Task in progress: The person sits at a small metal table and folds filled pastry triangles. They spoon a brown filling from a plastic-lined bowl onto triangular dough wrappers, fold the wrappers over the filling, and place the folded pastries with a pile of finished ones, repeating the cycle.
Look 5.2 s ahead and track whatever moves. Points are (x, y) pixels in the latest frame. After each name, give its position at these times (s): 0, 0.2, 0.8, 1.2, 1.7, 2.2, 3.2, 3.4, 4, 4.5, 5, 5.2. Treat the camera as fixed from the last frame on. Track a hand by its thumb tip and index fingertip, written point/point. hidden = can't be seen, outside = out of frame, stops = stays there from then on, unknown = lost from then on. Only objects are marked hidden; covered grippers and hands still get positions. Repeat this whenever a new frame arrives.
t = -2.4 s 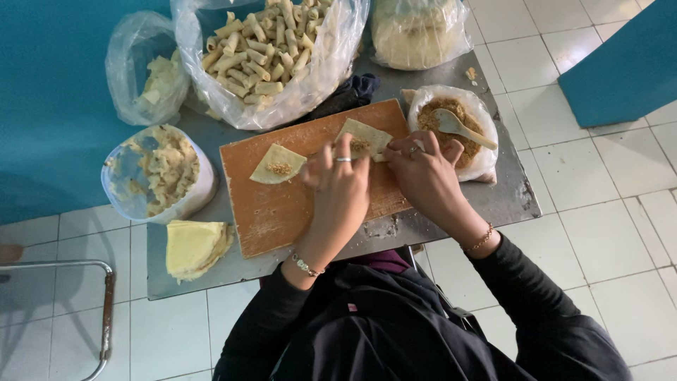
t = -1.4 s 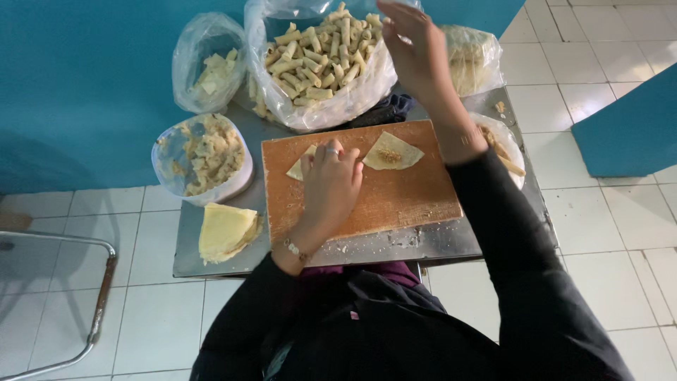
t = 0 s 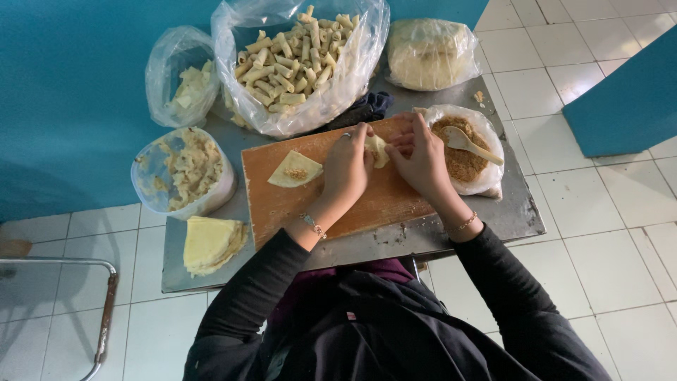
filled pastry wrapper: (378, 150) (377, 154) (372, 149) (372, 150) (371, 151) (371, 150) (368, 145) (366, 146) (369, 142) stops
left hand: (365, 151)/(368, 132) (366, 151)/(371, 136) (365, 154)/(367, 141) (368, 159)/(368, 153) (364, 162)/(367, 142) (369, 179)/(364, 162) (362, 150)/(356, 153) (361, 154)/(352, 145) (365, 153)/(363, 146) (367, 155)/(364, 146) (364, 151)/(361, 148) (365, 149)/(357, 149)
right hand: (388, 147)/(397, 117) (382, 146)/(390, 114) (383, 154)/(384, 121) (387, 158)/(386, 124) (387, 159)/(383, 122) (379, 174)/(374, 132) (381, 151)/(379, 145) (376, 148)/(379, 143) (375, 159)/(375, 150) (367, 144)/(363, 137) (373, 152)/(373, 146) (377, 149)/(372, 144)

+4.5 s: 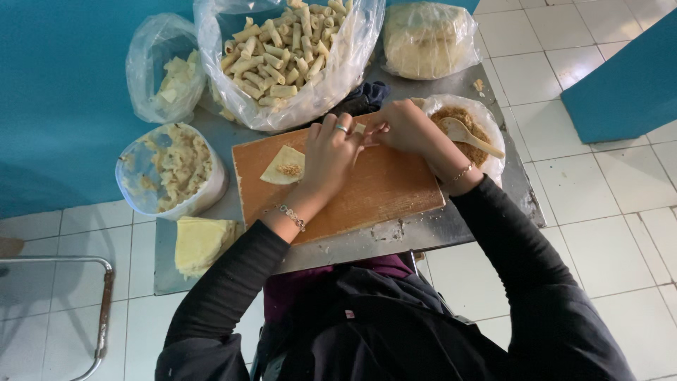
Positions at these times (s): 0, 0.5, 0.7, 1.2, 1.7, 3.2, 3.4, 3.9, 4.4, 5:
filled pastry wrapper: (361, 132) (363, 131) (363, 130) (360, 127) hidden outside outside stops
left hand: (362, 149)/(360, 140) (359, 144)/(356, 142) (361, 142)/(353, 142) (352, 137)/(352, 129) (345, 137)/(349, 124) (266, 175)/(258, 165) (268, 174)/(257, 171) (273, 170)/(265, 172) (275, 163)/(271, 151) (287, 165)/(288, 146)
right hand: (363, 137)/(359, 129) (369, 145)/(369, 139) (373, 142)/(368, 137) (372, 135)/(363, 127) (372, 135)/(360, 119) (317, 1)/outside (324, 102)/(330, 103) (312, 165)/(320, 157) (308, 163)/(302, 141) (304, 167)/(291, 138)

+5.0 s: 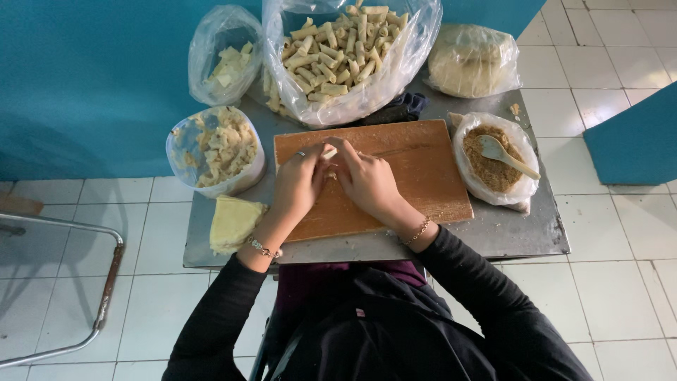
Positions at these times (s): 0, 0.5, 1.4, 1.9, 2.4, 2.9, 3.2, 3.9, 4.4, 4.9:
filled pastry wrapper: (329, 160) (326, 160) (326, 154) (325, 154) (324, 153) (324, 150) (323, 150) (322, 149) (321, 142) (315, 141)
left hand: (323, 163)/(327, 145) (325, 181)/(325, 165) (328, 159)/(324, 153) (319, 164)/(321, 150) (319, 163)/(316, 156) (316, 160)/(318, 154) (320, 163)/(321, 156) (317, 157)/(319, 144) (320, 153)/(317, 140) (252, 199)/(252, 184)
right hand: (339, 167)/(332, 137) (339, 177)/(325, 131) (332, 162)/(328, 147) (337, 162)/(330, 160) (330, 168)/(329, 155) (328, 157)/(325, 151) (336, 162)/(329, 152) (337, 158)/(325, 144) (334, 151)/(320, 138) (321, 147)/(318, 134)

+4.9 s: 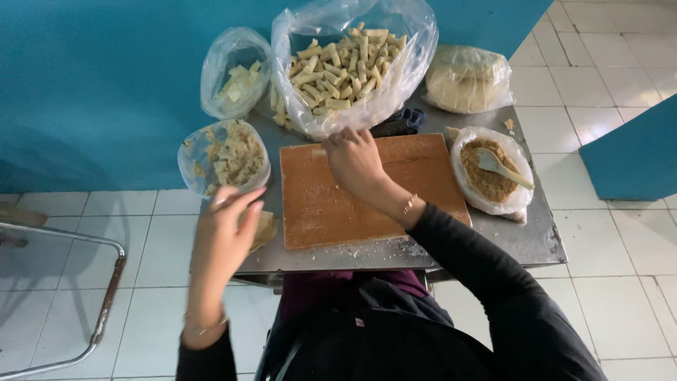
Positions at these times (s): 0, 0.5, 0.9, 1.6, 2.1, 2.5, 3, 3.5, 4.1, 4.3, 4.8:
filled pastry wrapper: (319, 152) (374, 21) hidden hidden hidden hidden hidden hidden hidden hidden hidden
small stack of dough wrappers: (263, 225) (263, 225) (233, 227) (348, 227) (373, 221) (375, 223) (377, 225) (374, 230) (372, 221) (372, 219) (379, 218)
triangular dough wrapper: hidden hidden hidden hidden hidden hidden hidden (454, 185) (427, 202) (427, 201) (433, 197)
left hand: (258, 208)/(259, 194) (217, 223)/(206, 225) (242, 225)/(223, 221) (351, 217)/(351, 208) (380, 251)/(376, 214) (380, 246)/(376, 208) (380, 240)/(380, 220) (361, 233)/(367, 231) (360, 227)/(366, 219) (359, 225)/(366, 215) (383, 245)/(384, 221)
right hand: (324, 159)/(322, 147) (380, 66)/(396, 16) (390, 182)/(389, 150) (351, 249)/(359, 231) (382, 242)/(380, 228) (388, 239)/(380, 232) (392, 233)/(384, 233) (476, 189)/(458, 184) (439, 227)/(428, 212) (430, 233)/(429, 201) (384, 239)/(385, 225)

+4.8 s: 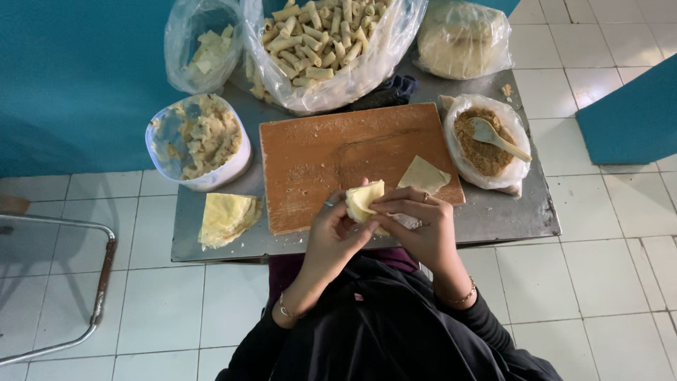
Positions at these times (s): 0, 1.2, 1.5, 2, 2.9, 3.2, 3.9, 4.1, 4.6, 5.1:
small stack of dough wrappers: (365, 201) (333, 192) (357, 199) (360, 199) (361, 202) (360, 205) (343, 210) (305, 194) (241, 188) (254, 180)
triangular dough wrapper: hidden hidden hidden hidden hidden hidden (407, 181) (372, 203) (325, 160) (305, 192)
left hand: (373, 224)/(374, 199) (321, 197)/(323, 180) (337, 204)/(352, 191) (359, 211)/(366, 193) (372, 219)/(364, 187) (365, 222)/(366, 194) (327, 209)/(336, 196) (288, 198)/(292, 175) (224, 197)/(218, 163) (241, 192)/(231, 163)
right hand: (374, 217)/(375, 203) (373, 207)/(369, 196) (363, 221)/(374, 199) (374, 214)/(370, 200) (379, 218)/(373, 207) (384, 214)/(380, 211) (429, 172)/(415, 170) (378, 209)/(365, 202) (344, 166)/(340, 157) (323, 210)/(320, 208)

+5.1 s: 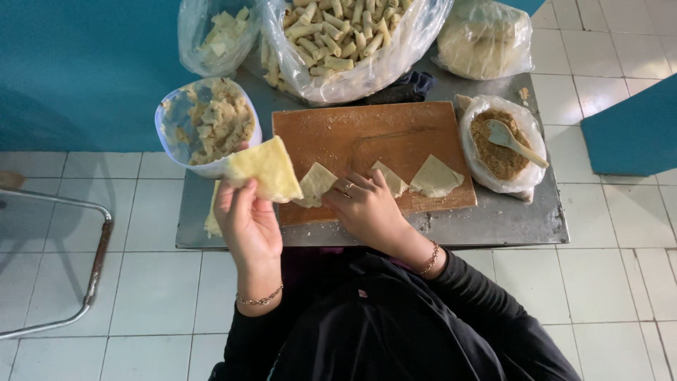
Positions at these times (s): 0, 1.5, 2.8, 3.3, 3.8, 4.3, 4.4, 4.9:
small stack of dough wrappers: (264, 169) (357, 206) (354, 192) stops
triangular dough wrapper: hidden (414, 153) (401, 133) stops
left hand: (251, 181)/(242, 151) (352, 206)/(349, 177) (369, 208)/(350, 162) (364, 210)/(349, 163) (367, 210)/(353, 166) (358, 209)/(348, 168) stops
right hand: (332, 204)/(329, 202) (434, 139)/(425, 142) (375, 207)/(368, 193) (372, 217)/(375, 198) (376, 215)/(376, 203) (381, 220)/(382, 206) (380, 227)/(383, 209) (384, 220)/(382, 209)

